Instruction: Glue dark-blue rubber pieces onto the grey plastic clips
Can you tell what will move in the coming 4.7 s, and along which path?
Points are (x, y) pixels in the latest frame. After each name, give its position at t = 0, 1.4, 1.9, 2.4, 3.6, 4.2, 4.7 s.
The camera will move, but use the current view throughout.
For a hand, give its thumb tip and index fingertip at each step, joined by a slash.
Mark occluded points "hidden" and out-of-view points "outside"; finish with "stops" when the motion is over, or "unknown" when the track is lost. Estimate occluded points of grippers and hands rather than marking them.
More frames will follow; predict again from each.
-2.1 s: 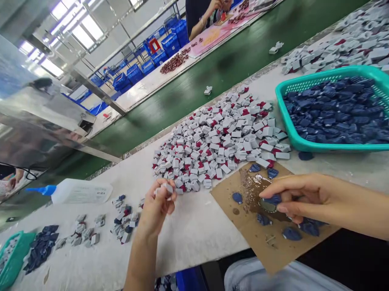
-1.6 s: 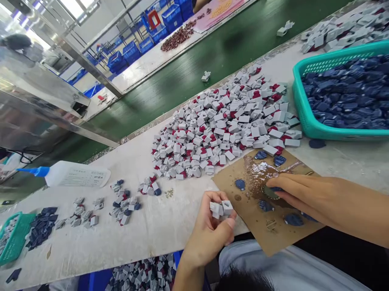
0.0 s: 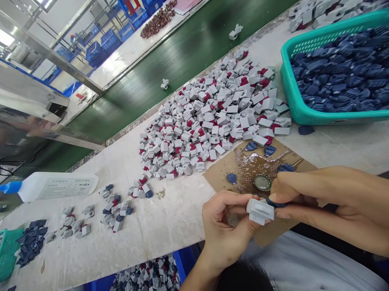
grey plastic clip: (260, 211) (224, 234) hidden hidden hidden hidden hidden
grey plastic clip: (165, 84) (165, 84) (165, 84) hidden (200, 190) (210, 196) (226, 201)
dark-blue rubber piece: hidden hidden hidden hidden (279, 177) (268, 181) (265, 187)
left hand: (273, 221)/(253, 200) (220, 232)/(216, 219) unknown
right hand: (271, 202)/(290, 214) (213, 183)/(209, 205) unknown

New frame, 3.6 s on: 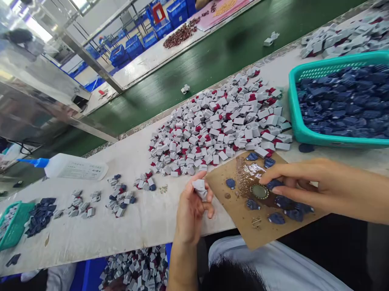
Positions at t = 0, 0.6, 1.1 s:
grey plastic clip: (200, 188) (208, 196) (222, 203)
dark-blue rubber piece: (273, 184) (264, 188) (261, 194)
left hand: (197, 181)/(205, 173) (215, 200)/(208, 187) (234, 210)/(221, 199)
right hand: (273, 187)/(262, 186) (260, 190)/(272, 192) (262, 193)/(269, 198)

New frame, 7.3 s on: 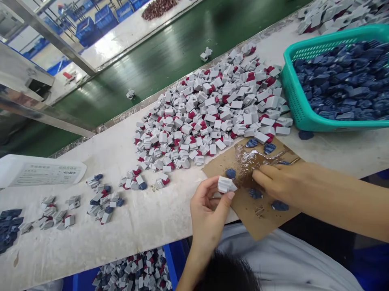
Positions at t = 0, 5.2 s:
left hand: (234, 191)/(224, 180) (70, 101)/(74, 99)
right hand: (271, 180)/(267, 188) (353, 133)/(308, 124)

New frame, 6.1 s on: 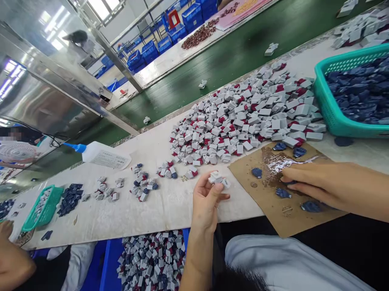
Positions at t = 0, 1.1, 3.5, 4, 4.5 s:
grey plastic clip: (218, 179) (265, 205) hidden hidden hidden
left hand: (225, 182)/(217, 173) (296, 228)/(257, 198) unknown
right hand: (289, 181)/(283, 184) (281, 208)/(291, 209) unknown

